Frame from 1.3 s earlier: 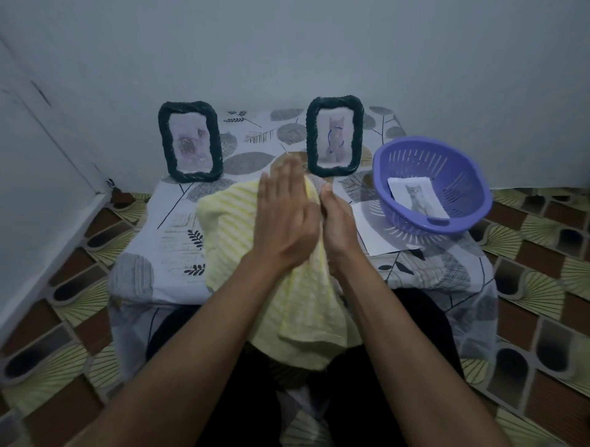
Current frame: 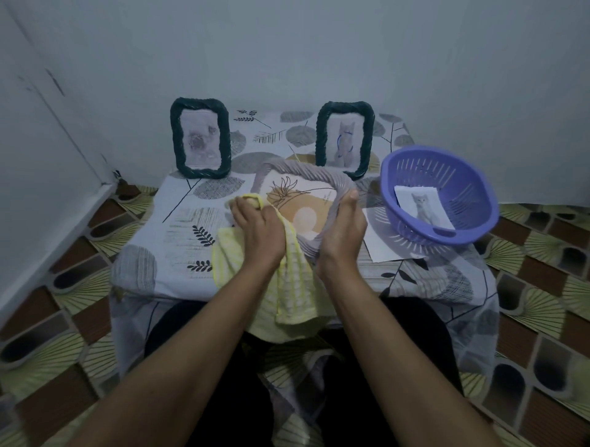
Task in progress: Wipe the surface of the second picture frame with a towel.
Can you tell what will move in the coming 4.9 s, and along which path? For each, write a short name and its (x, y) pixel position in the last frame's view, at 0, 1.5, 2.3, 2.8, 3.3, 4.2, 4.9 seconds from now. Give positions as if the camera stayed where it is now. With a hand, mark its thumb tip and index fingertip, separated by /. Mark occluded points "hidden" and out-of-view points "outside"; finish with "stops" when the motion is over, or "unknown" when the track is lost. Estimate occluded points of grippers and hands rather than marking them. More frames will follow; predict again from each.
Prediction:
yellow striped towel: (272, 272) (283, 269) (282, 259) (282, 270) (284, 270) (271, 245) (278, 274)
gray-mauve picture frame with flower print: (300, 207) (332, 207) (309, 212) (317, 217) (323, 210) (291, 215) (326, 208)
left hand: (264, 207)/(235, 196) (298, 207)/(292, 177) (329, 211)/(301, 168) (296, 214)/(291, 177) (319, 247)/(326, 205) (276, 166)/(259, 129) (286, 219)/(287, 205)
right hand: (351, 194)/(337, 186) (370, 188)/(345, 190) (332, 196)/(307, 198) (353, 184)/(330, 192) (365, 180)/(339, 182) (323, 188)/(301, 189) (362, 190)/(339, 196)

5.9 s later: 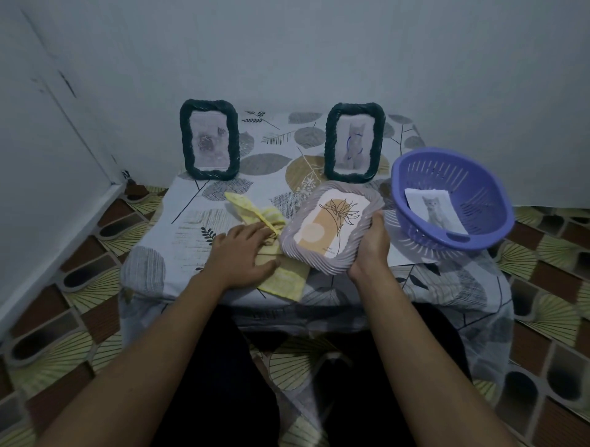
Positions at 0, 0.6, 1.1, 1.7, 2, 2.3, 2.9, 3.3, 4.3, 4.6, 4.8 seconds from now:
yellow striped towel: (265, 247) (212, 227) (201, 232) stops
gray-mauve picture frame with flower print: (331, 227) (315, 230) (309, 233) (305, 219) (301, 216) (301, 221) (308, 222) (307, 225) (336, 206) (305, 218) (299, 227)
left hand: (277, 258)/(270, 232) (211, 237)/(206, 227) (279, 229)/(282, 216) (308, 242)/(304, 215) (290, 235)/(289, 210) (285, 239)/(290, 218) (290, 228)/(274, 201) (313, 239)/(287, 220) (305, 200)/(302, 215) (281, 230)/(295, 235) (268, 239)/(277, 236)
right hand: (372, 209)/(352, 213) (353, 209)/(333, 215) (348, 207)/(326, 216) (345, 198)/(325, 204) (349, 208)/(351, 200) (332, 215)/(330, 210) (326, 222)/(328, 213) (326, 227)/(330, 218) (334, 219)/(310, 227) (330, 215)/(314, 214) (328, 216)/(320, 214)

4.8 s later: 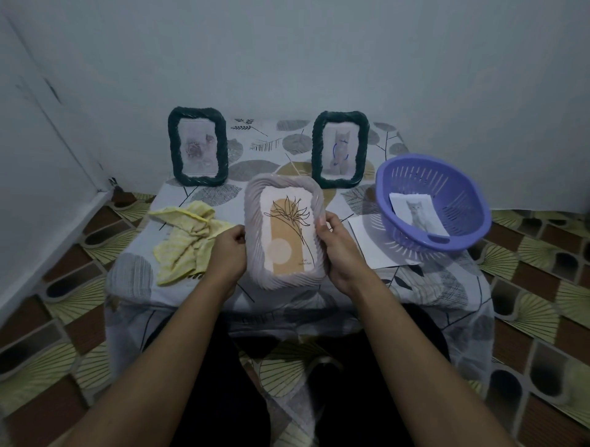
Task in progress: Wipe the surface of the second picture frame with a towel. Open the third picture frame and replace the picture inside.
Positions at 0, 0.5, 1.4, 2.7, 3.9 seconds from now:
gray-mauve picture frame with flower print: (286, 231) (292, 220) (275, 151) (268, 147) (268, 148)
left hand: (256, 243)/(265, 240) (257, 203)/(282, 218) (244, 139)/(258, 144) (231, 134)/(249, 144) (324, 184)/(312, 169)
right hand: (314, 220)/(306, 219) (323, 213)/(317, 205) (290, 166)/(302, 143) (275, 162)/(293, 144) (343, 180)/(355, 176)

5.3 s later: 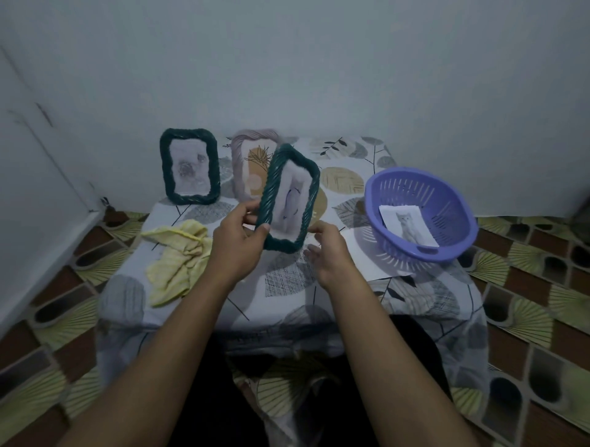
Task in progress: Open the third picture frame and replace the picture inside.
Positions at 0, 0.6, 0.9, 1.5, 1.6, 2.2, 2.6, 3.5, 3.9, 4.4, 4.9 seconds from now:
green picture frame with sitting cat photo: (289, 198) (293, 224) (299, 246) (289, 243) (287, 242) (284, 254) stops
left hand: (265, 223)/(266, 202) (296, 255)/(289, 239) (251, 234)/(260, 223) (271, 241)/(263, 243) (279, 251)/(258, 241) (280, 260)/(251, 252) (265, 251)/(241, 248) (264, 228)/(263, 221) (269, 221)/(262, 225) (274, 236)/(261, 225) (275, 252)/(254, 230)
right hand: (307, 232)/(304, 225) (304, 217)/(309, 217) (325, 238)/(327, 235) (314, 229)/(325, 230) (302, 237)/(323, 228) (297, 260)/(315, 245) (286, 250)/(292, 224) (283, 255)/(286, 231) (283, 254)/(286, 231) (283, 255)/(286, 231) (291, 246)/(286, 232)

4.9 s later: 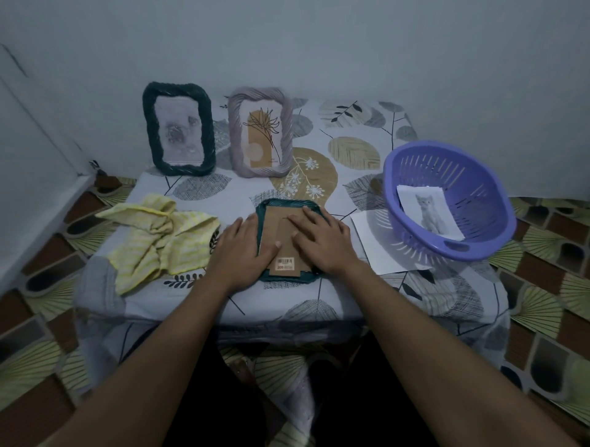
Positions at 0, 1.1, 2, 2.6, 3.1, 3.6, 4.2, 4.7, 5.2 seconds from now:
green picture frame with sitting cat photo: (289, 241) (291, 240) (297, 238) (306, 235) stops
left hand: (277, 238)/(254, 210) (277, 238)/(253, 211) (289, 236)/(265, 209) (278, 231)/(285, 224) (286, 272)/(283, 257) (287, 273)/(290, 264) (287, 272)/(284, 267) (284, 239)/(276, 224) (297, 239)/(269, 212)
right hand: (295, 230)/(290, 213) (311, 204)/(313, 201) (310, 230)/(315, 213) (309, 231)/(317, 211) (309, 232)/(317, 212) (310, 232)/(317, 213) (310, 231)/(317, 213) (310, 231)/(317, 213) (321, 235)/(315, 213)

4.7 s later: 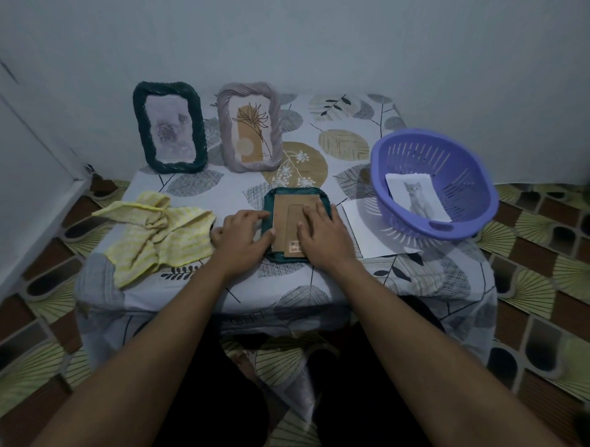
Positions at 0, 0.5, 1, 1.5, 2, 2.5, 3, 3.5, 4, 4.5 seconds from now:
left hand: (276, 228)/(268, 215) (289, 228)/(261, 204) (288, 228)/(261, 205) (288, 228)/(262, 205) (289, 228)/(261, 205) (289, 229)/(263, 205) (281, 226)/(273, 219) (284, 230)/(276, 226) stops
right hand: (301, 220)/(308, 204) (312, 224)/(306, 203) (318, 244)/(326, 233) (319, 247)/(328, 226) (329, 246)/(330, 247) (335, 245)/(328, 236) (327, 237)/(320, 220) (323, 240)/(316, 242) (323, 233)/(326, 217) (325, 224)/(321, 220)

